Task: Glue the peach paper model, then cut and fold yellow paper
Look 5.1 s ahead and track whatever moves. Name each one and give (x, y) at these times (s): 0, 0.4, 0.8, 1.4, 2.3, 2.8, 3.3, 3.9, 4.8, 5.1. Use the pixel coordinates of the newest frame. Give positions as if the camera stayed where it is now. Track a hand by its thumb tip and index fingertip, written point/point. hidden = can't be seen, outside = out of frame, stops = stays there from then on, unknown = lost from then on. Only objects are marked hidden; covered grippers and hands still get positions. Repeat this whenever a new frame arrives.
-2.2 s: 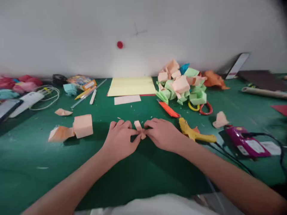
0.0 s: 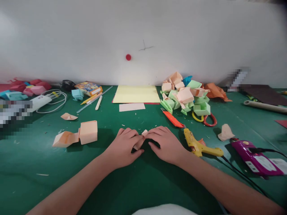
small folded peach paper strip: (141, 140) (143, 139) (146, 137) (146, 137) (145, 136) (146, 137) stops
left hand: (141, 150)/(139, 146) (142, 149)/(143, 146) (145, 147)/(149, 140) (143, 141)/(145, 143) (144, 138)/(143, 141) (143, 137)/(142, 141) (143, 140)/(145, 143) (144, 140)/(144, 142) (142, 139)/(141, 142) (143, 139)/(142, 140)
right hand: (151, 142)/(145, 138) (152, 144)/(143, 138) (150, 141)/(147, 142) (149, 140)/(149, 142) (149, 138)/(147, 139) (148, 136)/(146, 138) (149, 137)/(147, 139) (148, 137)/(149, 139) (149, 139)/(147, 143) (150, 139)/(148, 142)

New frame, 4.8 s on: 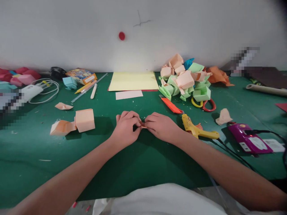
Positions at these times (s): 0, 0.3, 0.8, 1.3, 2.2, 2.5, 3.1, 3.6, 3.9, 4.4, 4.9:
small folded peach paper strip: (142, 125) (142, 125) (143, 122) (143, 122) (143, 125) (143, 126) (142, 127) (140, 128) (141, 129) (142, 129) (142, 131)
yellow hot glue gun: (192, 128) (192, 128) (192, 128) (192, 128) (192, 128) (192, 128) (192, 128) (192, 128) (191, 128) (191, 126) (185, 119)
left hand: (139, 126)/(138, 129) (140, 126)/(139, 126) (140, 124)/(140, 128) (140, 127)/(141, 130) (133, 129)/(141, 132) (131, 129)/(139, 133) (133, 126)/(146, 124) (135, 123)/(138, 125) (135, 130)/(141, 122) (141, 131)/(138, 128) (141, 132)/(140, 129)
right hand: (146, 126)/(145, 129) (146, 125)/(145, 128) (146, 124)/(145, 128) (148, 127)/(144, 128) (153, 125)/(148, 126) (151, 126)/(148, 125) (162, 120)/(153, 112) (195, 124)/(194, 116) (201, 134)/(191, 124) (201, 131)/(194, 125) (195, 128)/(179, 132)

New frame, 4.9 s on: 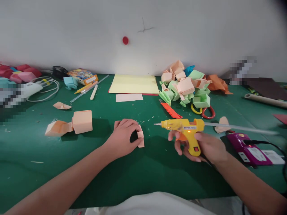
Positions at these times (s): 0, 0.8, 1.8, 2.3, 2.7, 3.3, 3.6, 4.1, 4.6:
yellow hot glue gun: (185, 128) (166, 130) (164, 133) stops
right hand: (195, 136)/(178, 139) (162, 139)/(162, 142) (159, 141)/(161, 144) (159, 141)/(161, 144) (159, 141)/(163, 145) (158, 141)/(165, 146) stops

